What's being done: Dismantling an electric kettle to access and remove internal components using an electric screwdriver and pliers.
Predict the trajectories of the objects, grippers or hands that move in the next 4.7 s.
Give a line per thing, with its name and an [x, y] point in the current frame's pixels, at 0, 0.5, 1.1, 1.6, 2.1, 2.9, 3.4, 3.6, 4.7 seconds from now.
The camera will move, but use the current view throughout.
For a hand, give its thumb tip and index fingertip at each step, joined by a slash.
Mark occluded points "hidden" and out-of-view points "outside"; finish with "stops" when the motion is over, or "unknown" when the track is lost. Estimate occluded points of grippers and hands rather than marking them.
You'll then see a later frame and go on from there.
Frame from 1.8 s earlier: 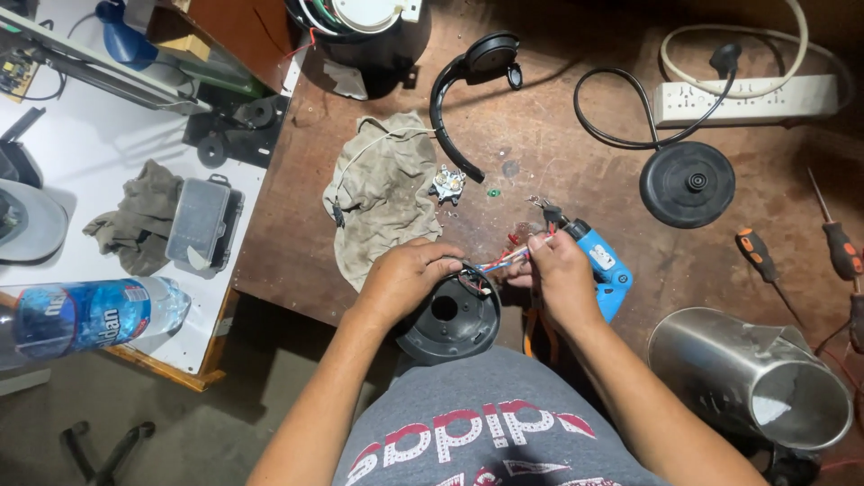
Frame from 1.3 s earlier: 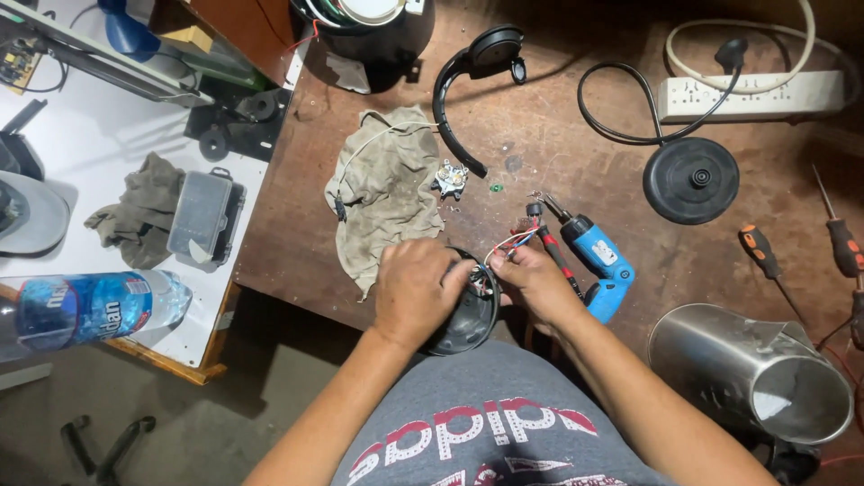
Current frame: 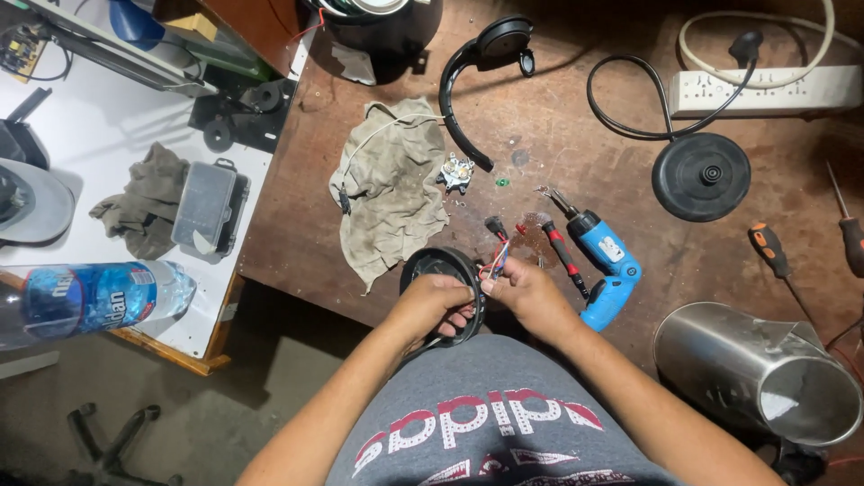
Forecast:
round black plastic kettle bottom cover: [441, 296] [438, 290] [438, 292] [435, 285] [411, 267] [418, 255] stops
bundle of coloured wires: [498, 259] [501, 253] [490, 245] [450, 243] [444, 231] [446, 213] [460, 207] [469, 212] [476, 218]
left hand: [476, 294]/[472, 301] [473, 296]/[475, 293] [476, 289]/[477, 283] [453, 279]/[454, 278] [439, 273]/[441, 268] [448, 248]/[452, 250] stops
right hand: [482, 283]/[478, 270] [483, 278]/[476, 263] [478, 267]/[474, 260] [444, 296]/[451, 249] [447, 285]/[458, 243] [446, 258]/[458, 233] [454, 232]/[454, 234] [470, 239]/[469, 239] [475, 240]/[473, 244]

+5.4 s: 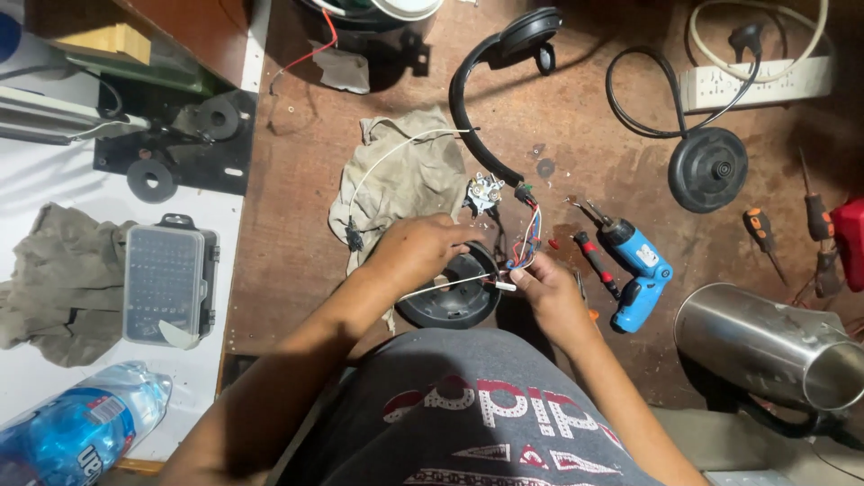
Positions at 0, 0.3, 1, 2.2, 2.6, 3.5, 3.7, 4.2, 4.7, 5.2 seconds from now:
round black plastic kettle bottom cover: [447, 282] [453, 281] [460, 279] [419, 262] [480, 281] [642, 411] [703, 426] outside outside outside
bundle of coloured wires: [525, 243] [542, 237] [556, 220] [555, 106] stops
stainless steel kettle body: [769, 344] [769, 344] [769, 344] [769, 344] [769, 344] [804, 353] [838, 411] [853, 457] [809, 445] [818, 437]
left hand: [464, 246]/[482, 237] [459, 240]/[479, 238] [465, 232]/[487, 218] [384, 246]/[384, 197] [461, 266]/[474, 237] [610, 375]/[636, 408] [688, 422]/[696, 397] outside/[789, 451] outside/[751, 449] outside
right hand: [514, 272]/[507, 261] [529, 261]/[535, 261] [522, 244]/[534, 233] [460, 270]/[451, 245] [515, 268]/[499, 257] [822, 410]/[830, 422] outside outside outside outside

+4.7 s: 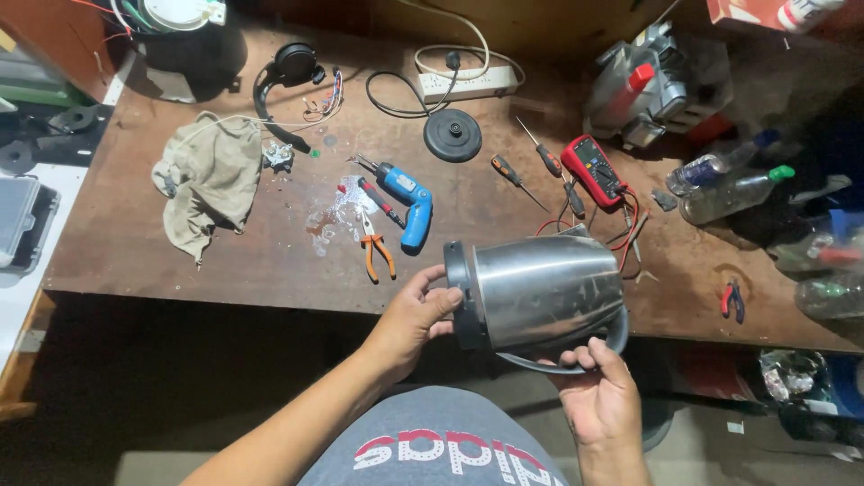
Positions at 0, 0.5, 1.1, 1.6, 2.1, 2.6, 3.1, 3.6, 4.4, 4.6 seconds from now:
round black plastic kettle bottom cover: [460, 296] [482, 297] [484, 300] [507, 293] [510, 291] [511, 289] [507, 295] [510, 296] [497, 308] [487, 306]
stainless steel kettle body: [545, 292] [561, 293] [561, 298] [571, 294] [585, 291] [581, 289] [583, 292] [591, 293] [577, 299] [569, 298]
left hand: [460, 293]/[457, 269] [492, 341]/[476, 276] [478, 312]/[475, 268] [523, 357]/[508, 268] [523, 360]/[508, 270] [528, 356]/[506, 265] [527, 349]/[498, 268] [530, 343]/[501, 265] [501, 300]/[507, 269] [490, 285]/[502, 269]
right hand: [593, 343]/[599, 359] [590, 356]/[596, 369] [594, 357]/[593, 365] [588, 358]/[582, 354] [600, 362]/[594, 365] [600, 363]/[597, 371] [604, 367]/[602, 364] [612, 369]/[608, 377] [612, 372]/[612, 384] [608, 372]/[605, 383]

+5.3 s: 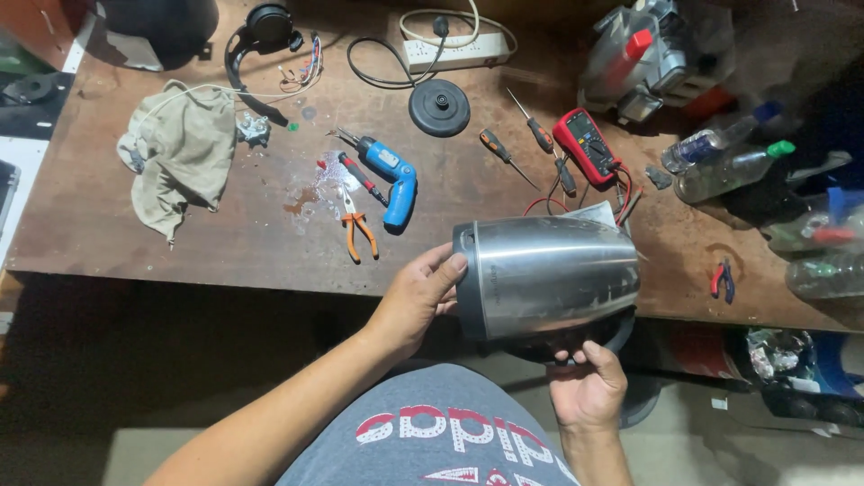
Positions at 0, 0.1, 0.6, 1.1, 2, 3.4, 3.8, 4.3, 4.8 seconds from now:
round black plastic kettle bottom cover: [467, 282] [466, 282] [491, 282] [490, 265] [477, 290] [439, 255] hidden hidden hidden
stainless steel kettle body: [555, 275] [555, 276] [566, 277] [550, 268] [545, 281] [484, 208] [475, 245] [466, 240] [471, 228]
left hand: [463, 261]/[480, 246] [465, 265]/[480, 245] [493, 323]/[477, 241] [506, 306]/[468, 215] [466, 350]/[492, 274] [426, 265]/[433, 201] [426, 282]/[429, 230] [503, 171]/[506, 158] [500, 161]/[498, 147]
right hand: [587, 345]/[587, 354] [584, 349]/[583, 362] [584, 342]/[571, 338] [577, 328]/[571, 332] [636, 308]/[604, 318] [481, 221]/[486, 229] [465, 307]/[476, 306] [460, 300]/[466, 301] [461, 290]/[466, 287]

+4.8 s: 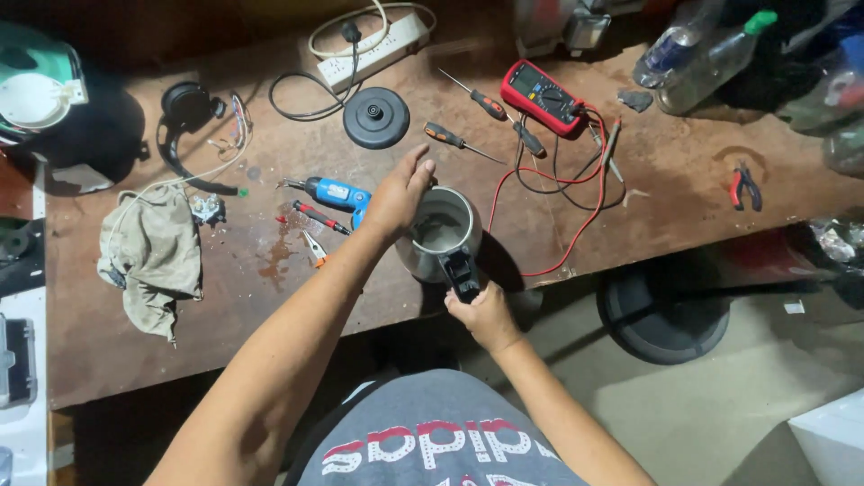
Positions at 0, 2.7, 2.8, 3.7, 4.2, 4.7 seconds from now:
stainless steel kettle body: [439, 234] [467, 219] [467, 219] [466, 250] [460, 269] [464, 259]
right hand: [449, 299]/[456, 293] outside outside [526, 285]/[527, 279] [517, 288]/[512, 278] [515, 268]/[520, 254]

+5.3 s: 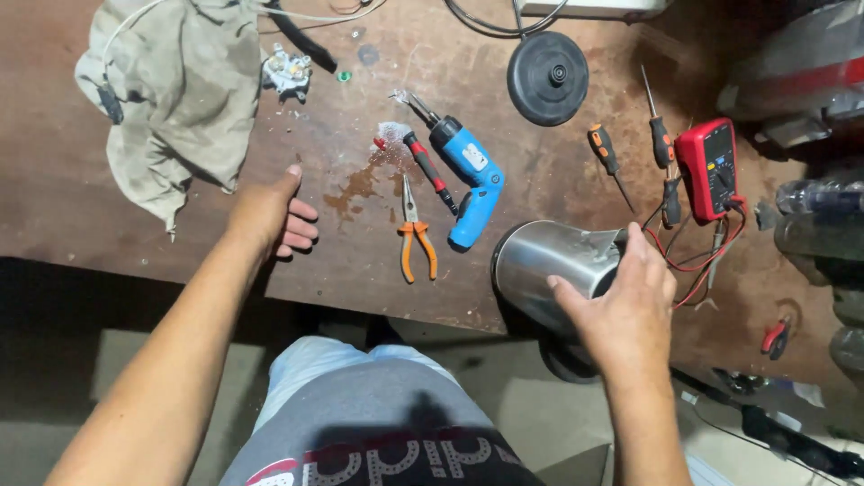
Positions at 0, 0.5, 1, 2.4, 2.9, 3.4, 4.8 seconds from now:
black curved kettle handle with lid: [302, 39] [302, 39] [302, 39] outside outside outside [582, 314]
left hand: [296, 165]/[314, 218] [295, 185]/[314, 223] [297, 206]/[312, 224] outside outside [364, 66]/outside [560, 337]/[658, 284]
right hand: [553, 283]/[636, 226] [567, 286]/[631, 224] [732, 309]/[730, 265] unknown

